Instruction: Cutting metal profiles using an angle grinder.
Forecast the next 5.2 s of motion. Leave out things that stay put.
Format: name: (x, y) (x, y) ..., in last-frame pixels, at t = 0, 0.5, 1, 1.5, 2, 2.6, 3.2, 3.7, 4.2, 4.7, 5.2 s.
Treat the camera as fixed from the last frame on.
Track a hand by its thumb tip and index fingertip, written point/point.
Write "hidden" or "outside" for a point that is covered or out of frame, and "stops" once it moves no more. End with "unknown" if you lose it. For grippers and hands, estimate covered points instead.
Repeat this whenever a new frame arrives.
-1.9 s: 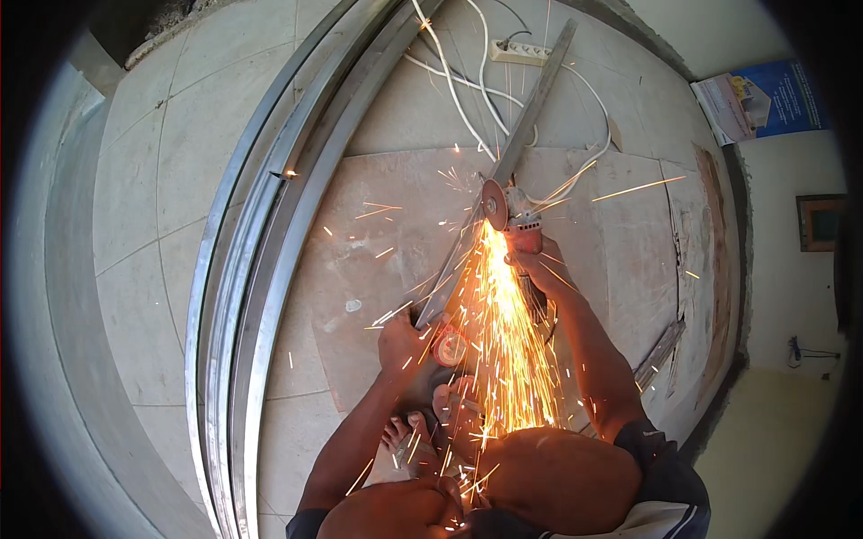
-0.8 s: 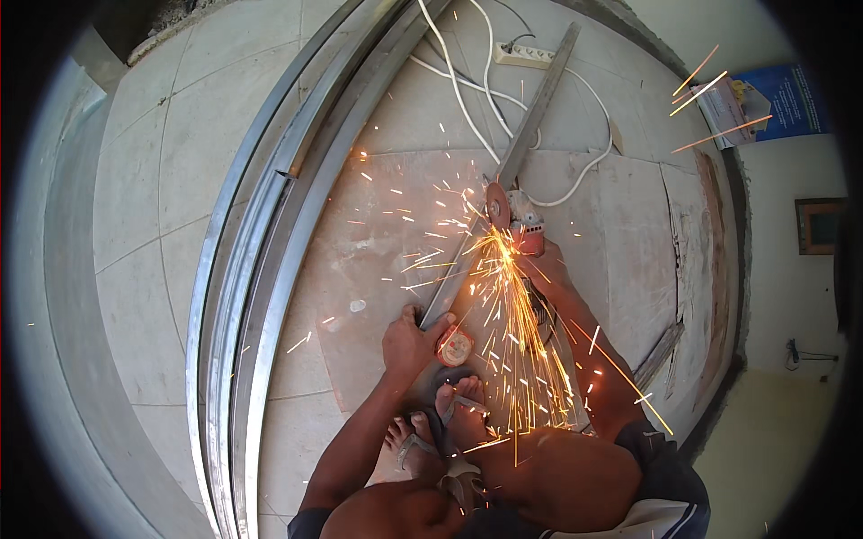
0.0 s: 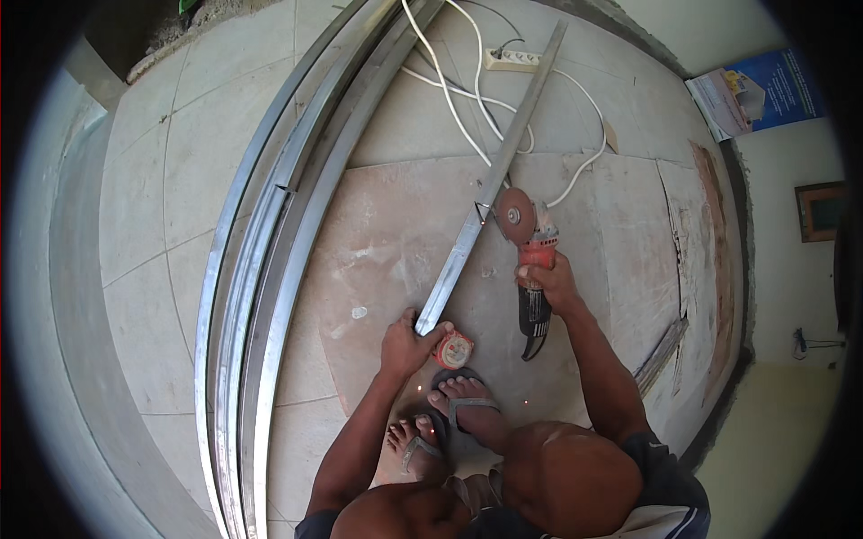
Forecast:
red and black angle grinder: (535, 257) (527, 258) (520, 243) (516, 240) (515, 235) (532, 238) (516, 239) (455, 231) (480, 252) (476, 271) (481, 265)
long notched square metal tube: (440, 299) (417, 302) (418, 305) (419, 306) (419, 307) (417, 315) (374, 360) (377, 367) stops
left hand: (450, 325)/(422, 324) (420, 323)/(413, 336) (430, 337)/(411, 331) (433, 336)/(408, 329) (433, 336)/(406, 329) (427, 347)/(401, 331) (385, 384)/(362, 375) (385, 390)/(363, 385) (384, 387)/(358, 392) stops
right hand: (523, 270)/(526, 260) (517, 277)/(519, 258) (511, 267)/(512, 244) (508, 261)/(507, 241) (505, 258)/(503, 237) (525, 256)/(526, 245) (520, 260)/(509, 235) (478, 252)/(454, 233) (488, 277)/(483, 264) (481, 294)/(480, 282) (482, 291)/(473, 271)

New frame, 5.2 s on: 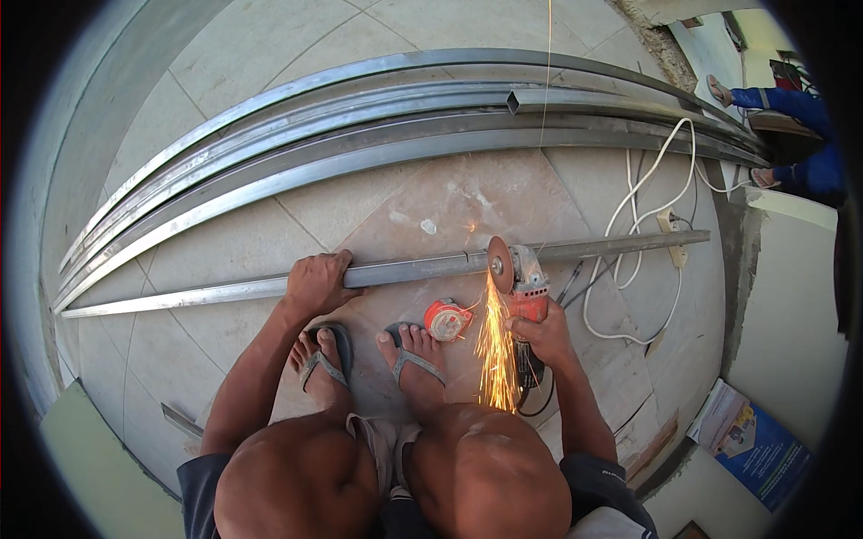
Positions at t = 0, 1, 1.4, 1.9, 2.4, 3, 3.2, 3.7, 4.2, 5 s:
red and black angle grinder: (529, 307) (529, 305) (528, 306) (530, 313) (529, 308) (536, 302) (533, 303) (536, 304) (542, 312) (548, 274)
long notched square metal tube: (372, 275) (375, 274) (375, 273) (371, 263) (366, 262) (369, 267) (366, 266) (365, 258) (374, 273) (374, 276)
left hand: (367, 292)/(341, 269) (369, 292)/(343, 270) (369, 291)/(343, 270) (359, 277)/(338, 259) (355, 275)/(334, 256) (360, 281)/(337, 261) (358, 278)/(335, 261) (357, 272)/(333, 254) (369, 292)/(340, 267) (371, 297)/(339, 273)
right hand: (510, 322)/(517, 304) (504, 320)/(515, 301) (504, 319)/(518, 302) (509, 325)/(516, 314) (507, 318)/(521, 299) (509, 312)/(527, 287) (508, 313)/(525, 291) (511, 315)/(525, 297) (530, 326)/(532, 306) (547, 304)/(538, 268)

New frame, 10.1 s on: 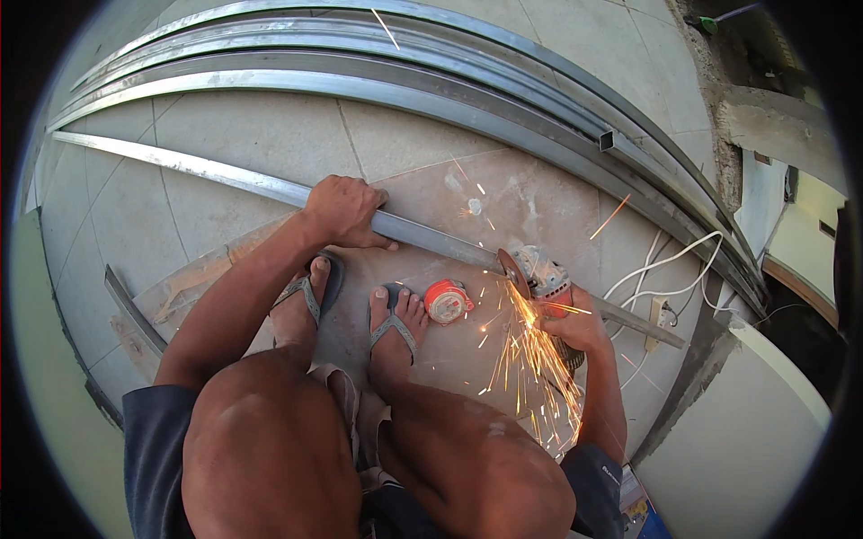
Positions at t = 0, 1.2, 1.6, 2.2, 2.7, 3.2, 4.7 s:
red and black angle grinder: (554, 300) (543, 319) (548, 312) (520, 335) (519, 336) (525, 349) (479, 347)
long notched square metal tube: (399, 229) (392, 232) (391, 233) (393, 234) (392, 236) (392, 238) (427, 257)
left hand: (388, 249)/(363, 211) (382, 248)/(359, 211) (383, 250)/(361, 213) (386, 251)/(362, 212) (386, 252)/(362, 213) (383, 255)/(363, 214) (400, 269)/(384, 232)
right hand: (537, 323)/(544, 289) (524, 338)/(535, 309) (531, 331)/(540, 309) (498, 346)/(507, 336) (496, 345)/(509, 329) (506, 353)/(513, 342) (464, 338)/(468, 339)

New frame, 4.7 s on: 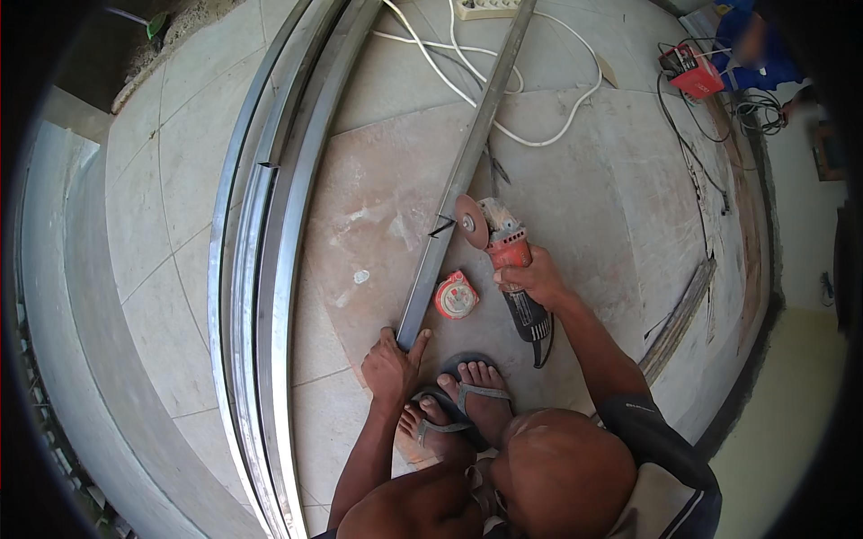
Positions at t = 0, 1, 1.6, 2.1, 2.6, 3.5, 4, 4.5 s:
red and black angle grinder: (510, 256) (506, 248) (507, 244) (502, 237) (503, 235) (508, 246) (509, 245) (508, 239)
right hand: (496, 276)/(501, 265) (492, 268)/(491, 247) (490, 265)/(493, 246) (487, 256)/(487, 238) (488, 256)/(491, 236) (493, 268)/(496, 247) (491, 267)/(493, 244) (490, 262)/(492, 236)

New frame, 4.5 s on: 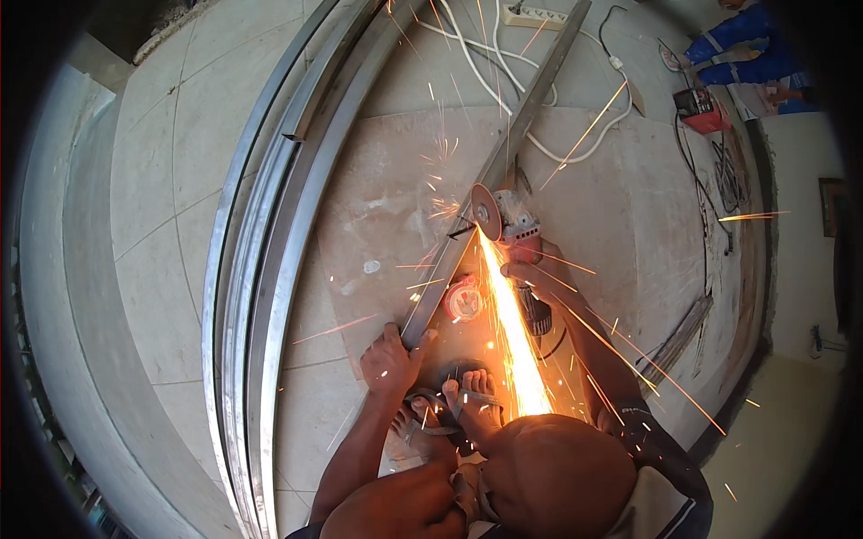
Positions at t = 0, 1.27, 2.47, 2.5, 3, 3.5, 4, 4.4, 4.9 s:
red and black angle grinder: (523, 249) (515, 243) (523, 260) (523, 260) (523, 256) (523, 252) (522, 248) (521, 244) (578, 232)
right hand: (503, 270)/(508, 245) (495, 260)/(499, 241) (504, 274)/(511, 260) (504, 275)/(512, 261) (502, 273)/(509, 255) (501, 268)/(509, 250) (505, 261)/(508, 246) (506, 259)/(511, 244) (570, 257)/(570, 240)

